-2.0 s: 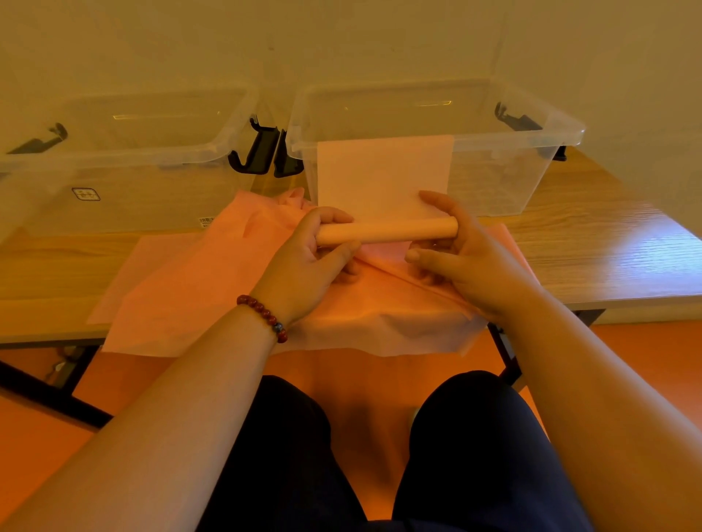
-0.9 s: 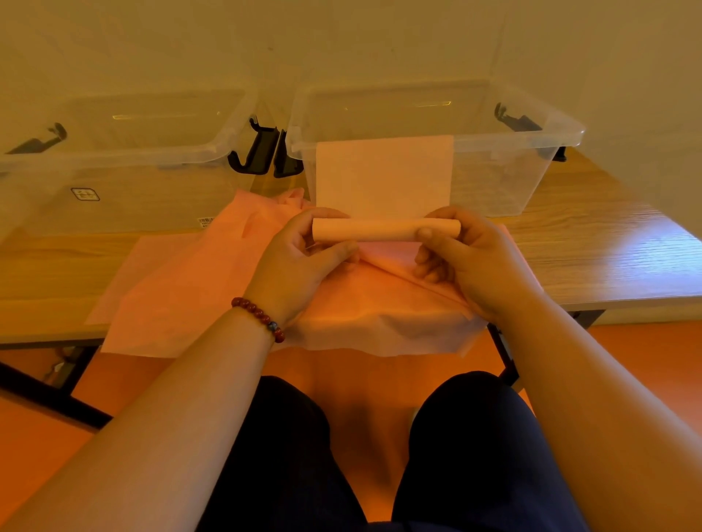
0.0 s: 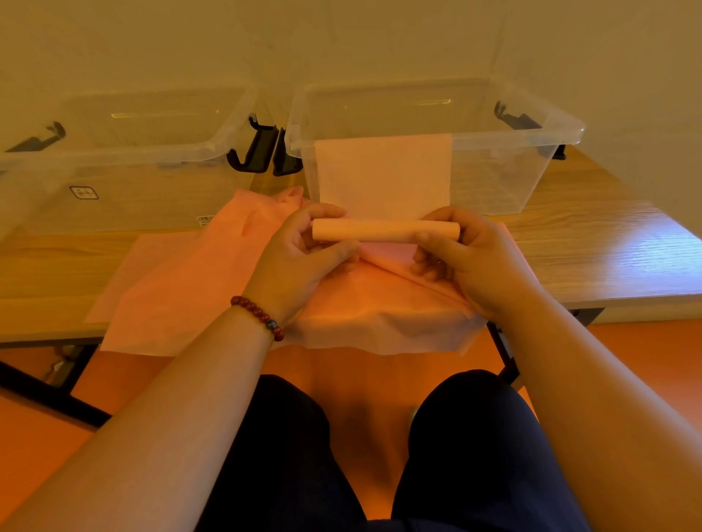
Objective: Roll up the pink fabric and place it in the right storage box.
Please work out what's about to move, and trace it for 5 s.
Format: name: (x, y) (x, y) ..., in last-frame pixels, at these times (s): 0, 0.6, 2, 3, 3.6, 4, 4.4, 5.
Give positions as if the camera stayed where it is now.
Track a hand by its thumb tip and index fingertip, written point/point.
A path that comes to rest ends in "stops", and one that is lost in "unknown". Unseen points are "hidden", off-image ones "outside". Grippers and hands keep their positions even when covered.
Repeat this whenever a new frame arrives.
left hand: (355, 242)/(346, 213) (355, 244)/(352, 219) (353, 234)/(348, 218) (355, 235)/(352, 225) (355, 239)/(352, 219) (357, 241)/(352, 215) (355, 239)/(348, 212) (342, 223)/(355, 221)
right hand: (417, 229)/(414, 230) (418, 228)/(417, 222) (410, 240)/(415, 219) (415, 233)/(420, 233) (419, 225)/(424, 228) (416, 235)/(423, 229) (420, 227)/(428, 224) (430, 223)/(427, 213)

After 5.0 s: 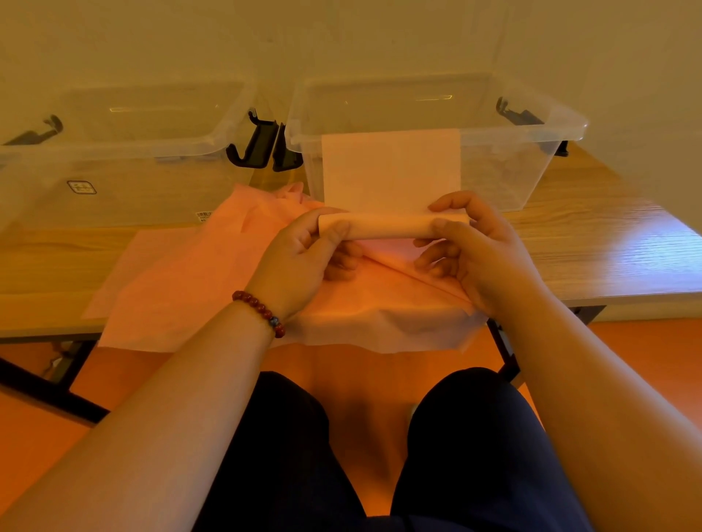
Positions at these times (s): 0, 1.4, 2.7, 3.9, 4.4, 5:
left hand: (342, 219)/(356, 217) (345, 220)/(357, 211) (352, 226)/(358, 208) (357, 236)/(357, 211) (357, 233)/(359, 217) (349, 221)/(353, 213)

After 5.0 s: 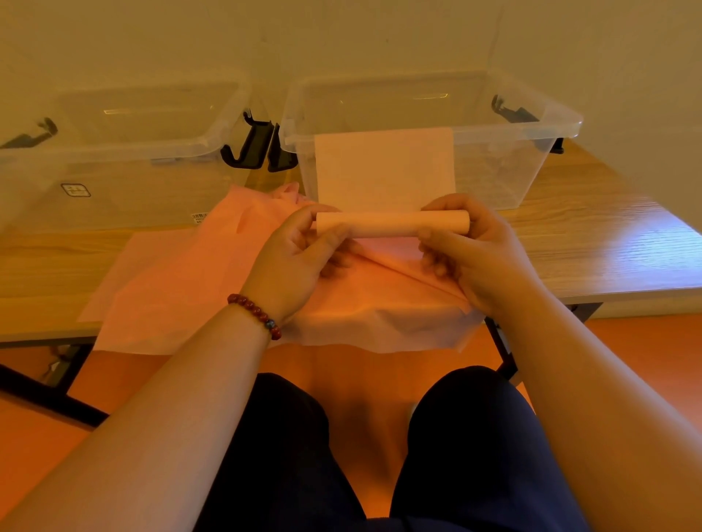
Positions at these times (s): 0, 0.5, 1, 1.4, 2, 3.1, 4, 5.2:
pink fabric roll: (393, 223) (396, 221) (398, 223) (397, 222) (387, 213) (384, 173) (371, 157) (361, 155)
left hand: (344, 221)/(348, 212) (344, 222)/(350, 201) (349, 224)/(351, 213) (351, 230)/(351, 212) (344, 215)/(344, 205) (340, 177)/(328, 149) (326, 163)/(313, 135) (312, 145)/(303, 127)
right hand: (418, 229)/(424, 211) (421, 224)/(429, 214) (423, 218)/(431, 213) (424, 220)/(432, 213) (416, 212)/(421, 201) (419, 167)/(432, 148) (427, 141)/(423, 133) (404, 152)/(416, 117)

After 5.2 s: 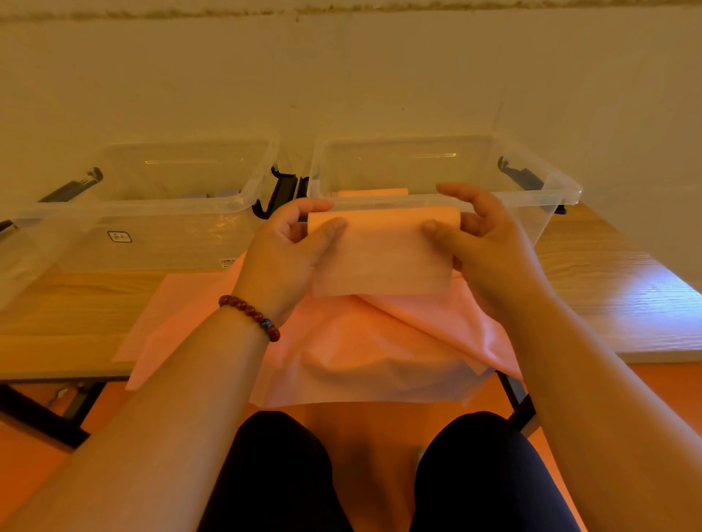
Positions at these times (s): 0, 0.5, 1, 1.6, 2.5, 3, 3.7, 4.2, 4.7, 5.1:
pink fabric roll: (383, 224) (379, 223) (379, 224) (380, 220) (384, 213) (375, 198) (364, 150) (361, 133) (361, 157) (359, 177)
left hand: (340, 214)/(333, 200) (340, 220)/(329, 207) (344, 223)/(335, 207) (338, 214)/(334, 202) (350, 215)/(342, 196) (347, 207)/(344, 187) (321, 152)/(327, 157) (317, 132)/(323, 140) (326, 143)/(325, 140) (327, 149)/(322, 137)
right hand: (421, 222)/(432, 193) (416, 232)/(430, 196) (428, 225)/(441, 182) (432, 216)/(439, 186) (413, 225)/(417, 192) (403, 218)/(399, 191) (406, 158)/(397, 146) (391, 142)/(385, 137) (389, 166)/(385, 162) (388, 185)/(383, 184)

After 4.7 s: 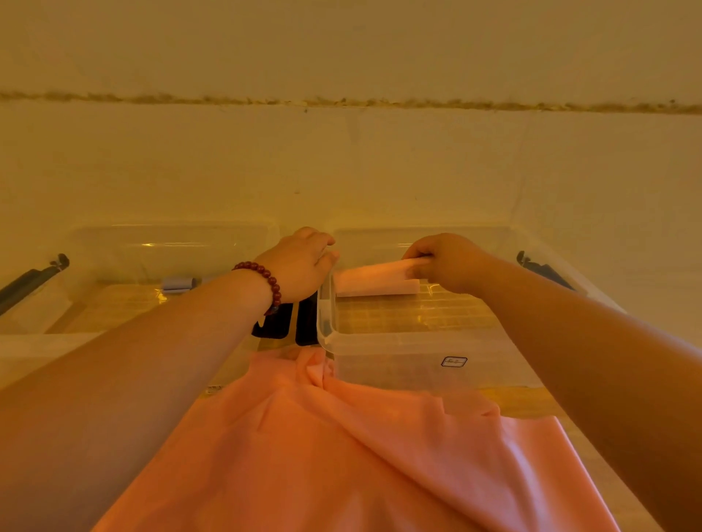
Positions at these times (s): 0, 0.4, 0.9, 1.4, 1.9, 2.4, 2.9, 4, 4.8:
pink fabric roll: (381, 274) (375, 287) (378, 295) (378, 294) (378, 297) stops
left hand: (337, 248)/(334, 238) (337, 252)/(330, 232) (337, 252)/(330, 231) (337, 252)/(330, 232) (336, 253)/(330, 232) (337, 253)/(332, 232) (337, 252)/(332, 231) (329, 316)/(334, 291) (335, 455)/(335, 403)
right hand: (407, 270)/(401, 261) (402, 282)/(396, 280) (409, 296)/(406, 289) (414, 298)/(407, 286) (415, 298)/(406, 289) (413, 298)/(405, 288) (407, 290)/(405, 277) (368, 316)/(362, 295) (380, 463)/(378, 406)

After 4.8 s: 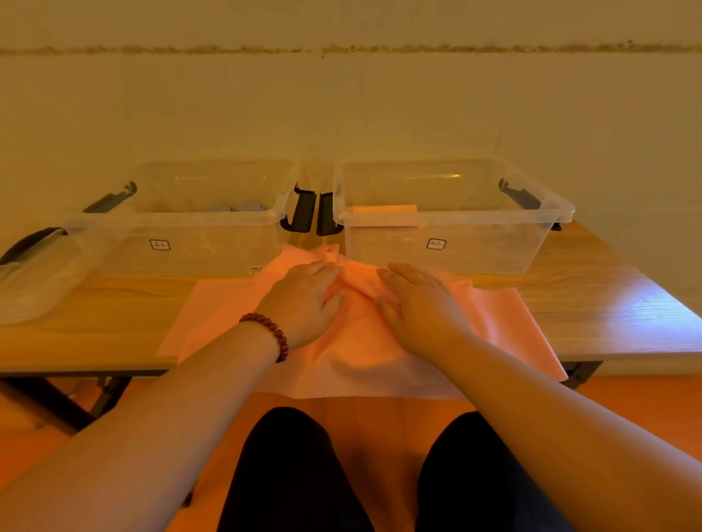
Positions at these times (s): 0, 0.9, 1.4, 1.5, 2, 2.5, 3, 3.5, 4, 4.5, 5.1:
loose pink fabric strip: (362, 335) (361, 329) (350, 340) (349, 343) (357, 336) (371, 297) (378, 279) (379, 275) (385, 264) (368, 270) (353, 339)
left hand: (345, 288)/(345, 263) (353, 250)/(353, 251) (336, 265)/(347, 248) (343, 285)/(350, 273) (338, 317)/(321, 317) (316, 218)/(322, 227) (348, 231)/(340, 232) (359, 183)/(351, 197) (366, 155)/(374, 152) (306, 142)/(309, 162) (362, 309)/(376, 288)
right hand: (376, 293)/(376, 266) (399, 259)/(398, 259) (358, 335)/(364, 327) (357, 346)/(362, 329) (376, 299)/(386, 302) (409, 223)/(407, 230) (385, 188)/(392, 218) (356, 188)/(356, 190) (374, 141)/(380, 159) (404, 166)/(419, 189) (365, 312)/(366, 309)

